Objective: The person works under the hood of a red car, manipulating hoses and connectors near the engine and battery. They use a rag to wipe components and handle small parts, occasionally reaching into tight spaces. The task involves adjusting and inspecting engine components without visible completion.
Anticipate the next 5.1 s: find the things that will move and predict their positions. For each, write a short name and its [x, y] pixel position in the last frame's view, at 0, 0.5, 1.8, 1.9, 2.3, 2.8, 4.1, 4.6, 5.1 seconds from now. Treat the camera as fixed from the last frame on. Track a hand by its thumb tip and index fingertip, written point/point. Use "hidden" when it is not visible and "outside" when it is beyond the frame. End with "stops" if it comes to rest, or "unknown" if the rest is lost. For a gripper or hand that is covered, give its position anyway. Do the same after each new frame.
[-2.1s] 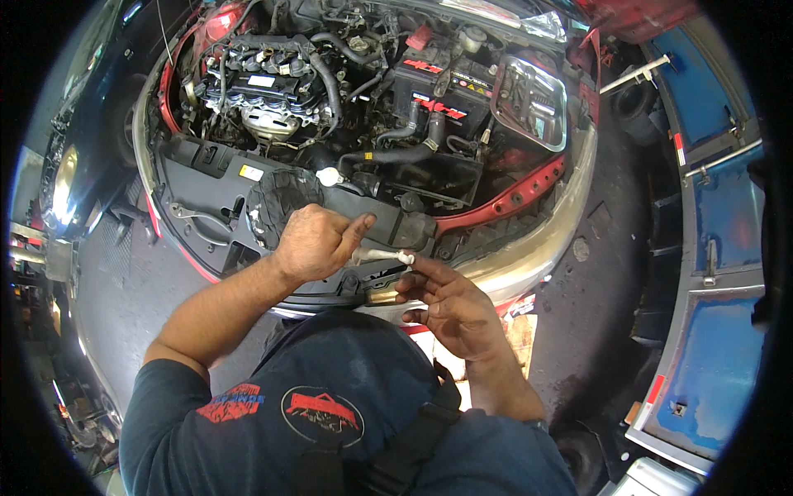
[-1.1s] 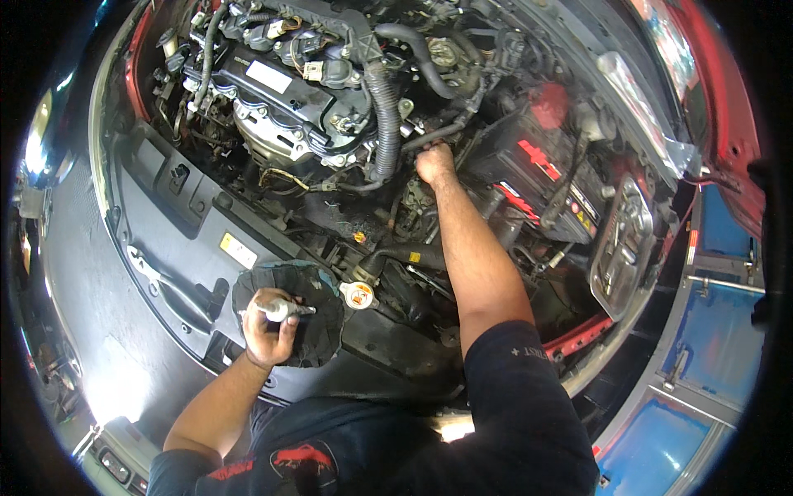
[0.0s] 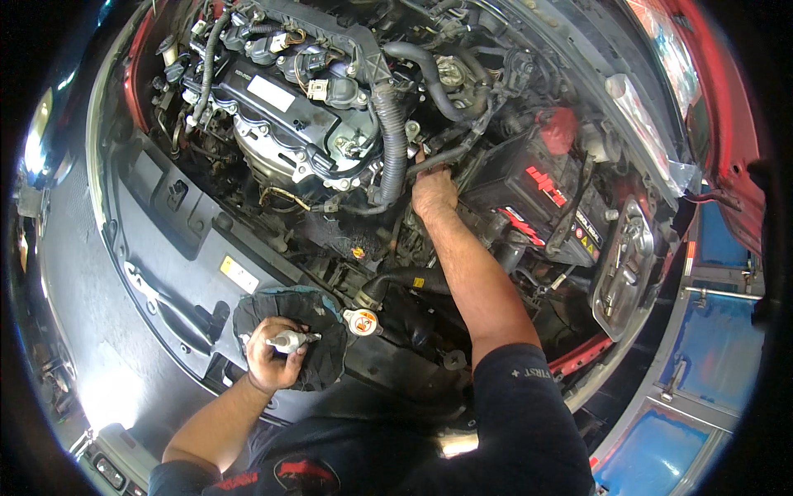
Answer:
white sealant tube: [287, 341] [289, 342] [286, 342] [286, 341] [289, 342] [292, 344] [290, 345] [289, 330] [353, 323]
left hand: [303, 342]/[292, 333] [304, 344]/[292, 333] [302, 343]/[291, 335] [301, 343]/[290, 335] [305, 344]/[293, 336] [305, 344]/[295, 334] [303, 347]/[291, 338] [300, 335]/[293, 327] [369, 335]/[366, 318]
right hand: [424, 183]/[424, 147] [423, 163]/[418, 160] [419, 160]/[421, 158] [424, 166]/[424, 160] [422, 161]/[426, 140] [422, 161]/[429, 151] [418, 157]/[415, 151] [428, 201]/[426, 185] [537, 393]/[562, 367]

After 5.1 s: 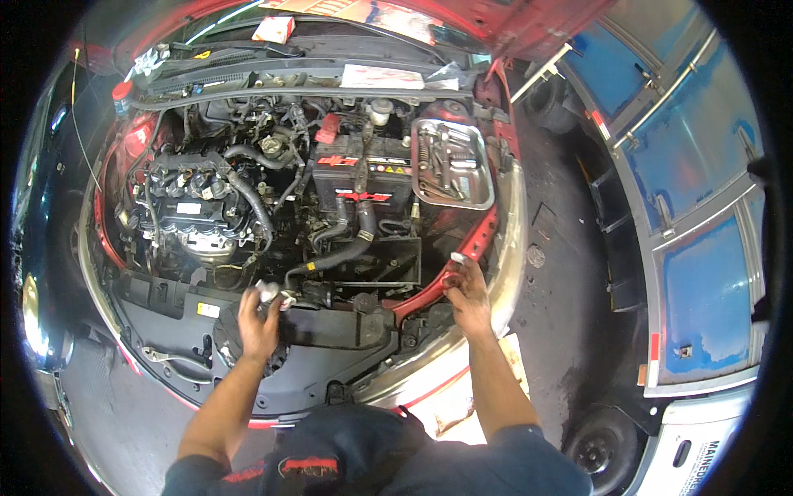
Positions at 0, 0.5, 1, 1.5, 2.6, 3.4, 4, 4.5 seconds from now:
round dark rag: [243, 335] [243, 335] [243, 335] [253, 347] [200, 320] [206, 372] [231, 390] [199, 337]
left hand: [279, 298]/[272, 288] [467, 183]/[467, 171] [281, 274]/[271, 261] [242, 341]/[239, 325] [178, 279]/[185, 281] [206, 343]/[216, 345] [218, 340]/[232, 343] [186, 281]/[183, 280]
right hand: [447, 289]/[455, 258] [490, 342]/[508, 312] [456, 343]/[466, 310] [309, 388]/[307, 357] [245, 402]/[202, 364] [205, 391]/[211, 366] [243, 361]/[238, 324] [341, 250]/[357, 241]

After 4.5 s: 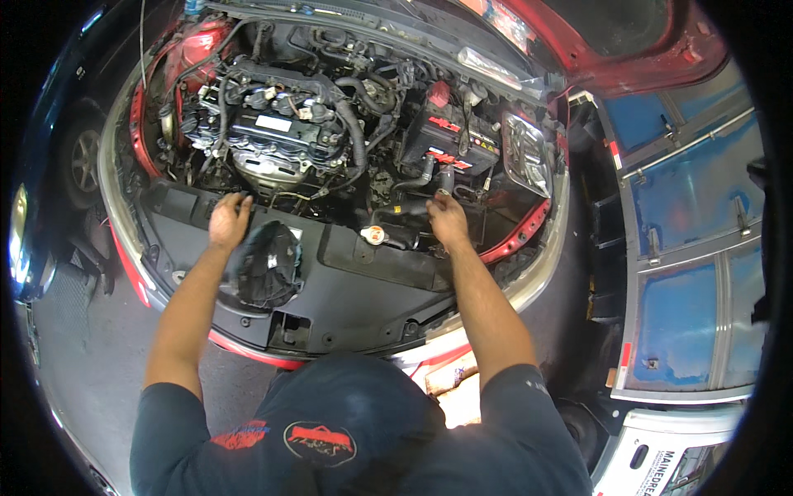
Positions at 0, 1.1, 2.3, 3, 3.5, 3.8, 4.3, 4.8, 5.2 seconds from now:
long black-handled pliers: [186, 278] [186, 278] [186, 278] [186, 278] [186, 278] [186, 278] [186, 278] [186, 278] [210, 293]
left hand: [249, 200]/[241, 199] [232, 219]/[225, 229] [239, 226]/[233, 229] [237, 224]/[227, 233] [233, 227]/[224, 235] [229, 226]/[222, 230] [216, 205]/[213, 208] [179, 287]/[180, 284] [211, 271]/[179, 282]
right hand: [427, 201]/[436, 197] [371, 152]/[376, 147] [371, 148]/[370, 146] [372, 151]/[366, 152] [370, 156]/[374, 157] [385, 185]/[388, 173] [532, 210]/[534, 201] [452, 265]/[447, 257] [402, 316]/[395, 298]

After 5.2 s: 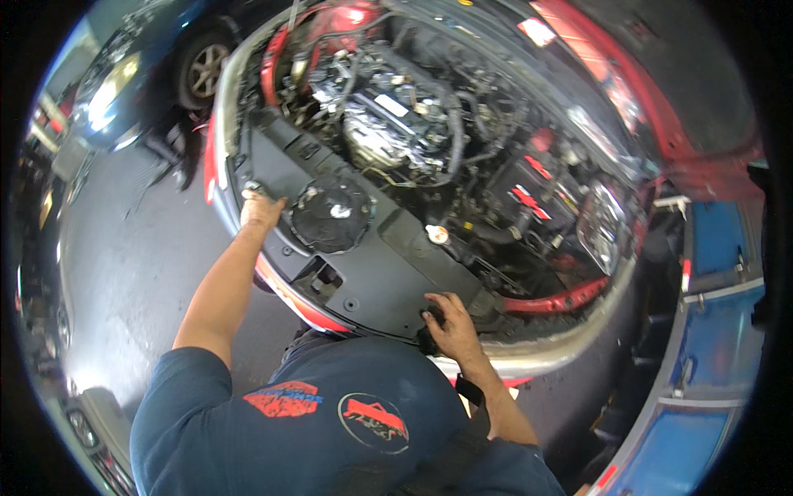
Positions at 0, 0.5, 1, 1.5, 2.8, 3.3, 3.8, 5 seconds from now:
long black-handled pliers: [270, 217] [236, 189] [460, 227] [477, 193] [484, 183] [482, 180] [487, 175] [488, 188]
left hand: [281, 200]/[248, 195] [228, 169]/[231, 168] [463, 209]/[464, 220] [481, 190]/[486, 192] [480, 178]/[483, 178] [478, 180]/[483, 179] [479, 180]/[482, 180] [481, 187]/[491, 188]
right hand: [427, 316]/[430, 297] [424, 336]/[429, 319] [492, 243]/[487, 236] [511, 175]/[514, 177] [508, 158]/[515, 161] [511, 169]/[516, 166] [482, 182]/[515, 159] [498, 187]/[509, 167]

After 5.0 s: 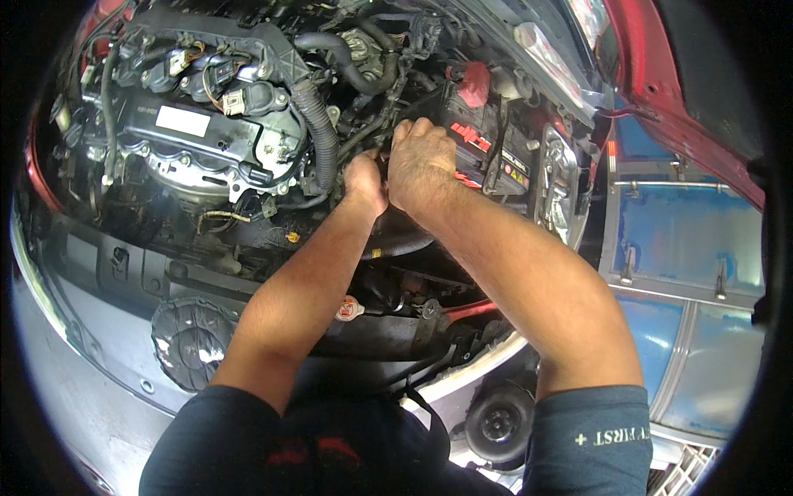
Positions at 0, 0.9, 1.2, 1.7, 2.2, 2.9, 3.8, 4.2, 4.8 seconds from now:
long black-handled pliers: [384, 159] [377, 150] [378, 153] [389, 146] [391, 136] [386, 189] [385, 134] [384, 133] [394, 130]
left hand: [373, 154]/[386, 150] [356, 146]/[350, 146] [362, 153]/[355, 151] [383, 149]/[393, 150] [381, 141]/[385, 135] [370, 159]/[379, 161] [380, 138]/[385, 133] [375, 137]/[382, 129] [382, 139]/[387, 128]
right hand: [405, 172]/[416, 130] [406, 178]/[409, 145] [419, 187]/[430, 145] [446, 132]/[447, 123] [434, 108]/[439, 102] [396, 214]/[409, 185] [406, 154]/[440, 100] [416, 183]/[436, 87] [440, 156]/[449, 108]

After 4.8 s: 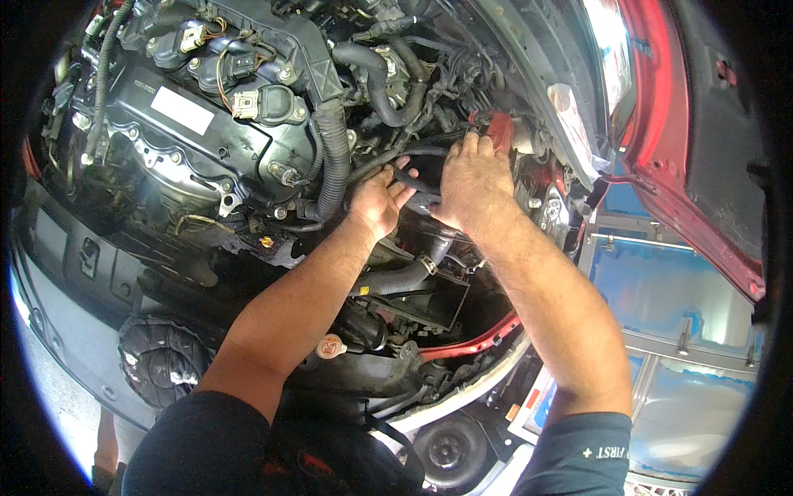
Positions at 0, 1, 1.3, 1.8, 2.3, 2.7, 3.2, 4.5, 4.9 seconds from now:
long black-handled pliers: [403, 164] [402, 162] [402, 159] [404, 166] [415, 261] [407, 295] [419, 276] [368, 193] [371, 199]
left hand: [386, 168]/[393, 157] [383, 165]/[396, 158] [388, 159]/[402, 156] [387, 165]/[399, 166] [360, 161]/[350, 162] [343, 131]/[336, 140] [347, 133]/[334, 141] [343, 169]/[337, 163] [349, 162]/[342, 157]
right hand: [448, 203]/[466, 154] [441, 145]/[452, 137] [423, 210]/[444, 124] [439, 197]/[445, 157] [425, 331]/[442, 296] [421, 376]/[412, 349] [418, 341]/[410, 310] [427, 216]/[380, 208] [407, 208]/[414, 209]

